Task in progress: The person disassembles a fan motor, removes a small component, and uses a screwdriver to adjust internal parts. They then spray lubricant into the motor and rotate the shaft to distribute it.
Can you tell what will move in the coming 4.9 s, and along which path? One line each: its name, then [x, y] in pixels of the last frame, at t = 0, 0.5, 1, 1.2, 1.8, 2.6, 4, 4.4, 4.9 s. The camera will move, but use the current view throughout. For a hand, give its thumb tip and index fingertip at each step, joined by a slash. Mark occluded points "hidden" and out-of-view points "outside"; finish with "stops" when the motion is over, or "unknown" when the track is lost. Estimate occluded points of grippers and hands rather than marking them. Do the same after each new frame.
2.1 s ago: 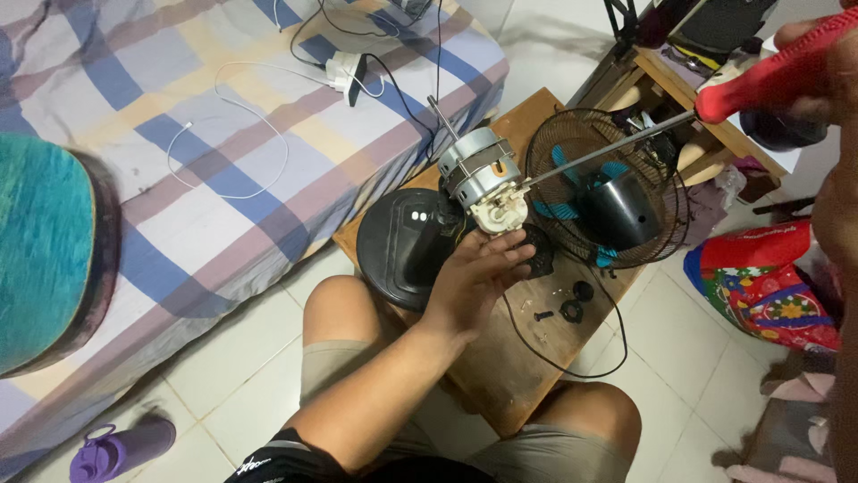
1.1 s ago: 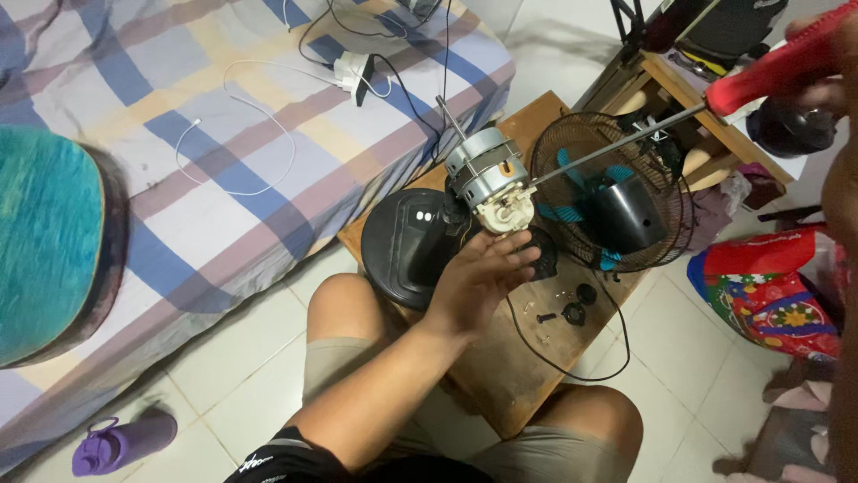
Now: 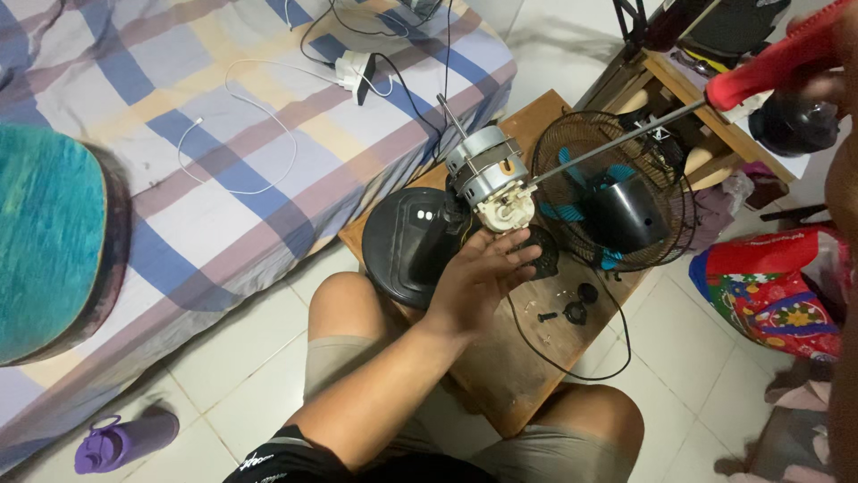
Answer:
red-handled screwdriver: [705, 102] [647, 84] [644, 62] [639, 67] [646, 66] [649, 62] [807, 67] [819, 97] [785, 94]
silver fan motor: [488, 168] [488, 170] [492, 170] [494, 171] [495, 170] [493, 174] [531, 177] [547, 189] [653, 205]
left hand: [509, 257]/[514, 221] [509, 257]/[513, 221] [505, 254]/[511, 226] [504, 254]/[511, 225] [502, 256]/[512, 223] [505, 254]/[510, 224] [487, 257]/[496, 232] [489, 260]/[499, 234] [529, 328]/[544, 315]
right hand: [805, 85]/[775, 63] [772, 78]/[750, 52] [768, 68]/[750, 39] [769, 66]/[750, 38] [793, 77]/[771, 47] [814, 74]/[794, 41] outside outside outside

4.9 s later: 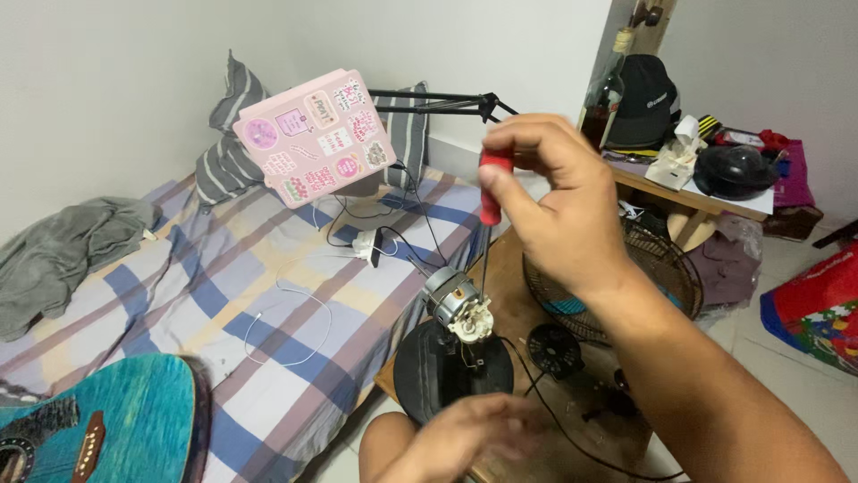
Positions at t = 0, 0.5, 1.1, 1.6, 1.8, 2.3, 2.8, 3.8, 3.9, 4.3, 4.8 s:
red-handled screwdriver: [489, 223] [482, 222] [495, 236] [492, 240] [495, 244] [526, 248] [511, 255] [679, 317] [686, 336] [698, 395] [749, 454]
silver fan motor: [454, 297] [460, 306] [463, 309] [462, 310] [463, 312] [460, 306] [463, 312] [434, 290] stops
small metal screw: hidden hidden hidden hidden hidden hidden hidden [582, 352] [586, 366] [595, 424] hidden
left hand: [501, 402]/[520, 388] [487, 265]/[484, 262] [491, 271]/[499, 262] [499, 273]/[486, 259] [499, 278]/[491, 258] [462, 276]/[470, 259] [486, 286]/[490, 271] [535, 402]/[551, 406] [535, 388]/[564, 401] [579, 413]/[591, 418] [594, 418]/[604, 409]
right hand: [487, 172]/[486, 140] [465, 191]/[469, 137] [498, 191]/[476, 138] [483, 212]/[489, 137] [487, 210]/[493, 146] [529, 205]/[547, 148] [518, 216]/[528, 160] [719, 300]/[769, 263] [724, 326]/[770, 295] [735, 387]/[766, 368] [791, 453]/[827, 440]

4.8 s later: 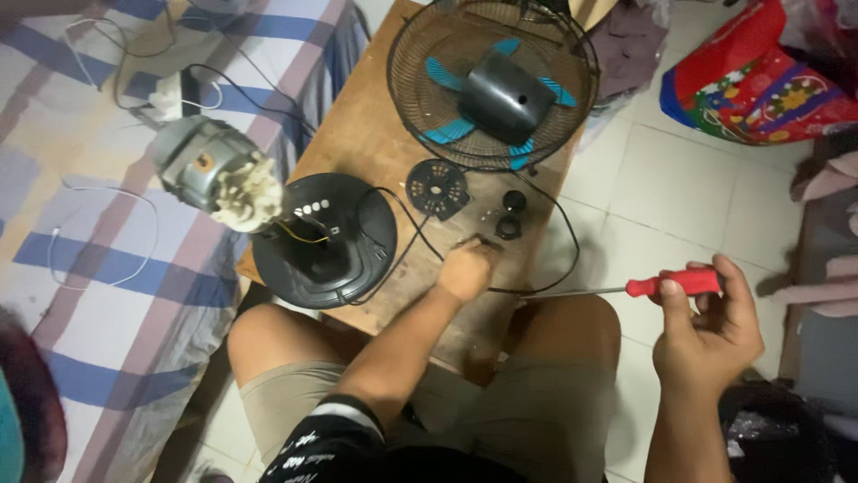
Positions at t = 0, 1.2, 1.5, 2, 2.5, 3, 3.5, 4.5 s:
red-handled screwdriver: [627, 288] [622, 299] [228, 212] [244, 191] [243, 189] [253, 167] [376, 176] [496, 271]
silver fan motor: [209, 166] [209, 166] [209, 166] [190, 157] [170, 166] [178, 157] [190, 166] [190, 166]
cream plastic gearbox cover: [248, 196] [248, 196] [248, 196] [218, 190] [212, 187] [211, 165] [321, 163] [436, 251]
left hand: [489, 265]/[498, 255] [369, 267]/[376, 245] [245, 247]/[276, 228] [233, 225]/[262, 207] [220, 225]/[250, 203] [236, 227]/[271, 206] [326, 268]/[352, 245] [426, 305]/[387, 232]
right hand: [668, 281]/[707, 262] [609, 257]/[648, 226] [214, 222]/[198, 195] [224, 209]/[212, 188] [218, 202]/[213, 182] [221, 178]/[224, 163] [338, 180]/[344, 165] [458, 269]/[463, 260]

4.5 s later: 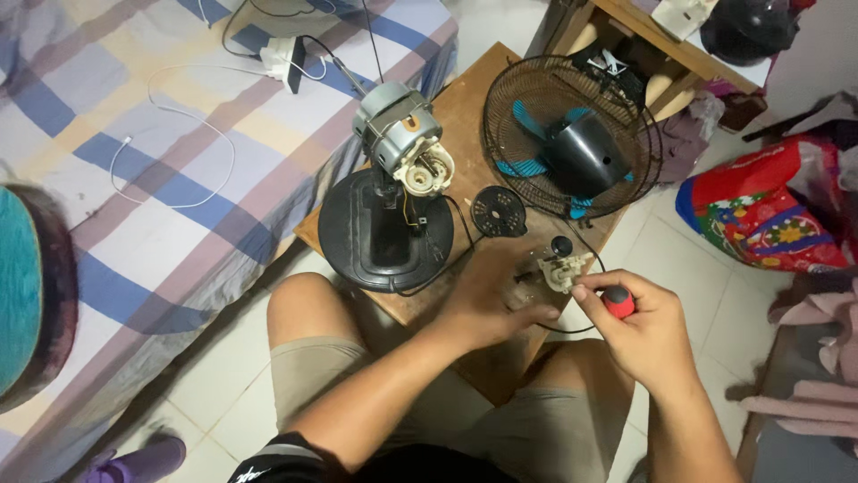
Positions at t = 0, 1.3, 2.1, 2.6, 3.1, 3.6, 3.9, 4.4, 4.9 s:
red-handled screwdriver: [617, 303] [684, 329] [598, 282] [578, 285] [577, 286] [603, 313] [714, 271] [511, 379] [523, 361]
cream plastic gearbox cover: [562, 271] [671, 262] [556, 271] [544, 283] stops
left hand: [550, 316]/[536, 242] [608, 335]/[578, 226] [478, 351]/[475, 292] [478, 365]/[480, 307] [487, 363]/[487, 309] [487, 350]/[485, 305] [480, 318]/[481, 300] [438, 270]/[447, 248] [379, 186]/[452, 180]
right hand: [580, 293]/[582, 286] [701, 281]/[688, 282] [573, 279]/[571, 283] [558, 293]/[562, 294] [553, 285]/[558, 294] [574, 272]/[573, 273] [791, 305]/[759, 284] [538, 432]/[517, 386] [536, 419]/[521, 368]

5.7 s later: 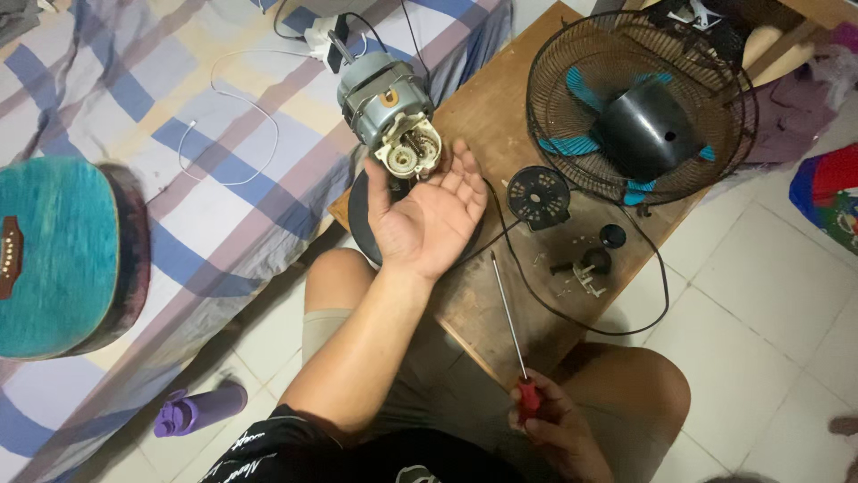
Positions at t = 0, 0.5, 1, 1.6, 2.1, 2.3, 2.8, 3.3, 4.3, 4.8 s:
red-handled screwdriver: [523, 368] [521, 362] [522, 357] [520, 354] [524, 350] [528, 354] [505, 281] [476, 260] stops
silver fan motor: [387, 103] [382, 108] [375, 107] [372, 108] [377, 105] [379, 107] [379, 107] [374, 131] [381, 124] [381, 130]
left hand: [365, 163]/[447, 147] [355, 163]/[431, 159] [334, 165]/[414, 170] [321, 162]/[402, 166] [333, 165]/[421, 170] [331, 181]/[426, 177] [362, 223]/[346, 205] [398, 209]/[333, 166] [408, 220]/[331, 179] [409, 222]/[334, 180]
right hand: [529, 423]/[523, 375] [526, 417]/[522, 371] [525, 410]/[525, 365] [526, 406]/[524, 362] [527, 404]/[527, 360] [522, 396]/[529, 356] [499, 309]/[512, 277] [503, 199]/[501, 200] [376, 23]/[362, 43] [382, 26]/[377, 48]

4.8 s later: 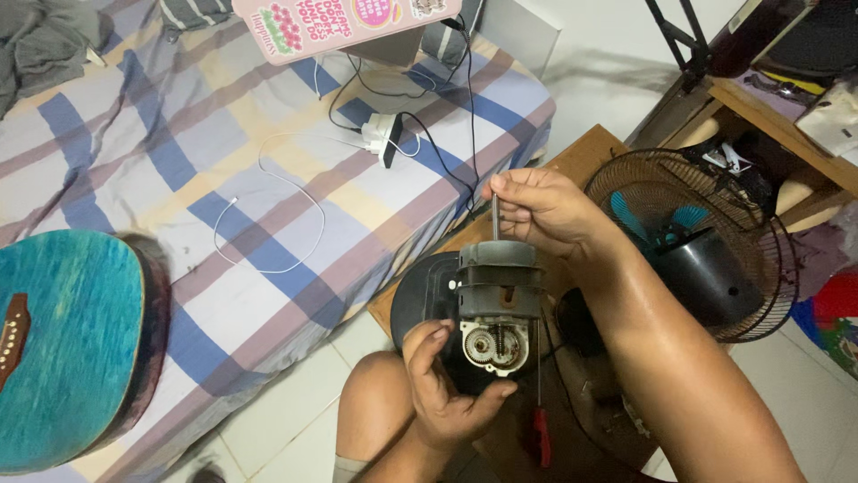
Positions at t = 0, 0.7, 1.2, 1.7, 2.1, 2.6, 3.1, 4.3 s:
silver fan motor: [499, 287] [498, 283] [492, 270] [491, 265] [498, 241] [503, 245] [505, 245] [512, 250]
left hand: [515, 385]/[441, 332] [522, 380]/[438, 323] [515, 346]/[428, 296] [527, 356]/[425, 303] [487, 323]/[408, 264] [476, 305]/[405, 263] [472, 303]/[405, 268] [479, 308]/[410, 272]
right hand: [500, 178]/[489, 195] [499, 169]/[505, 194] [512, 179]/[493, 188] [535, 178]/[517, 183] [564, 178]/[549, 182] [562, 165]/[551, 183] [563, 164]/[551, 183] [562, 165]/[559, 187]

